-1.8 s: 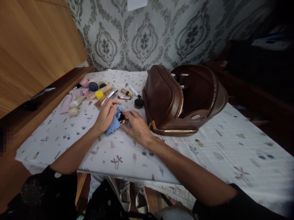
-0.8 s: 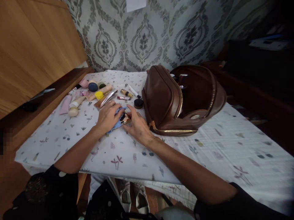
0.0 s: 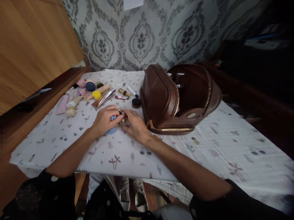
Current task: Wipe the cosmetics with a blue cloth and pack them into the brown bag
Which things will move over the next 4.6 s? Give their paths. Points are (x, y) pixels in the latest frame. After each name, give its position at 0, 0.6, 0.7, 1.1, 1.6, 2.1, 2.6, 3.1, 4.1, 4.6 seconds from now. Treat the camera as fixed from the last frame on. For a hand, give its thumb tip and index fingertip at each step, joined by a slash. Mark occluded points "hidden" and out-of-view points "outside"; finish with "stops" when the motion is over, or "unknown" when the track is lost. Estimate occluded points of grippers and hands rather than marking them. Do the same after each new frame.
blue cloth: (112, 125) (109, 126) (108, 126) (110, 124) (108, 119) (105, 128) (108, 127) (115, 128) (112, 130) (111, 127)
left hand: (122, 114)/(119, 120) (116, 109)/(115, 112) (116, 109)/(114, 112) (117, 108)/(115, 112) (110, 102)/(110, 108) (118, 114)/(116, 117) (116, 110)/(116, 112) (122, 111)/(122, 114) (121, 114)/(118, 120) (119, 112)/(118, 114)
right hand: (122, 125)/(120, 111) (123, 124)/(118, 112) (122, 124)/(118, 112) (119, 123)/(124, 105) (121, 118)/(118, 112) (116, 127)/(116, 119) (117, 130)/(120, 108) (118, 130)/(125, 101) (117, 130)/(122, 103) (118, 129)/(118, 110)

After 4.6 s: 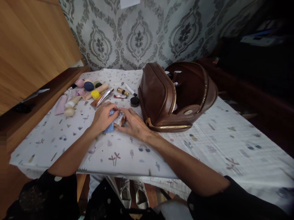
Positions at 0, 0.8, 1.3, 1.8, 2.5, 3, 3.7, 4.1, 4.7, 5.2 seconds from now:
blue cloth: (110, 126) (108, 126) (108, 126) (108, 127) (101, 121) (106, 119) (109, 112) (138, 98) (156, 100) (154, 101)
square gold glittery compact: (119, 119) (118, 120) (118, 121) (118, 121) (114, 111) (116, 110) (122, 100) (168, 72) (179, 80) (175, 86)
left hand: (118, 111)/(117, 113) (116, 109)/(117, 110) (116, 109)/(117, 111) (116, 109)/(117, 111) (108, 98)/(111, 106) (111, 100)/(112, 105) (115, 80)/(116, 90) (148, 70)/(149, 75) (157, 93)/(176, 85) (156, 94)/(173, 85)
right hand: (117, 127)/(116, 109) (117, 128)/(117, 109) (117, 128)/(116, 114) (117, 128)/(116, 114) (118, 113)/(117, 109) (117, 110)/(123, 115) (127, 101)/(128, 93) (183, 58)/(178, 61) (192, 85)/(183, 79) (181, 90)/(179, 91)

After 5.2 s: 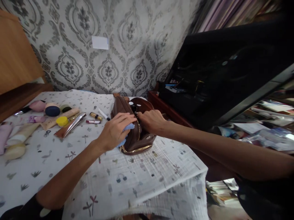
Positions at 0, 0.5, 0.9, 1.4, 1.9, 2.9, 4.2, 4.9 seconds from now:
square gold glittery compact: (138, 116) hidden hidden hidden hidden hidden hidden (145, 123)
right hand: (142, 120)/(141, 119) (139, 122)/(137, 121) (142, 125)/(141, 121) (144, 125)/(141, 121) (144, 129)/(140, 121) (145, 127)/(140, 120) (147, 129)/(142, 122) (149, 129)/(147, 133)

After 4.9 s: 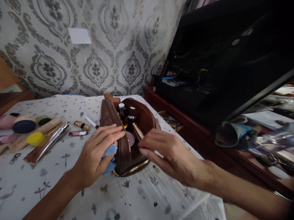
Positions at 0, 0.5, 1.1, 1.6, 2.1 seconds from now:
blue cloth: (110, 156) (112, 156) (104, 125) (107, 123) (104, 125)
left hand: (114, 147)/(125, 134) (114, 145)/(125, 134) (122, 112)/(120, 116) (123, 113)/(122, 115) (122, 109)/(119, 114)
right hand: (140, 148)/(139, 152) (149, 169)/(142, 161) (143, 176)/(134, 174) (145, 180)/(136, 178) (145, 178)/(136, 179)

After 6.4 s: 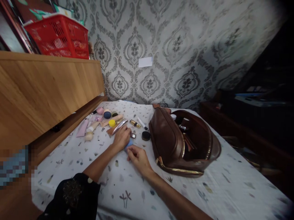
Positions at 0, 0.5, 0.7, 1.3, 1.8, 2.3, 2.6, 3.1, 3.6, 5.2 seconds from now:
blue cloth: (129, 145) (128, 144) (128, 147) (129, 150) (128, 146) (129, 149) (128, 152) (129, 157) (128, 154) (131, 155)
pink lip gloss tube: (132, 135) (133, 138) (134, 143) (133, 147) (133, 144) (138, 141) (139, 141) (137, 145) (132, 151) (212, 123)
left hand: (128, 133)/(131, 133) (129, 133)/(131, 134) (130, 133)/(131, 132) (133, 135)/(134, 134) (130, 131)/(131, 131) (136, 134)/(134, 139) (137, 133)/(136, 139) (141, 138)/(143, 136) (135, 130)/(134, 140) (142, 136)/(140, 144)
right hand: (126, 148)/(126, 152) (134, 148)/(132, 141) (135, 148)/(135, 139) (133, 152)/(132, 146) (135, 148)/(133, 144) (136, 141)/(138, 138) (139, 138)/(139, 137) (138, 139)/(139, 142) (130, 148)/(133, 149) (210, 124)/(213, 117)

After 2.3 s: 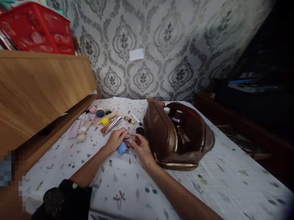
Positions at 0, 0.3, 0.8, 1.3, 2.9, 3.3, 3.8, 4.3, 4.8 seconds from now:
blue cloth: (122, 148) (121, 151) (121, 155) (120, 153) (123, 153) (124, 154) stops
pink lip gloss tube: (130, 138) (131, 139) (129, 143) (123, 149) (201, 113) (174, 117) hidden hidden hidden
left hand: (128, 131)/(127, 137) (128, 130)/(128, 137) (132, 135)/(135, 133) (126, 127)/(126, 138) (133, 133)/(133, 141) (134, 136)/(133, 143) (135, 137)/(134, 144) stops
right hand: (128, 139)/(130, 135) (130, 136)/(131, 134) (128, 137)/(131, 140) (120, 147)/(124, 148) (198, 114)/(202, 107) (177, 124)/(172, 119) (177, 124)/(173, 124) (178, 124)/(173, 122) (187, 119)/(185, 115)

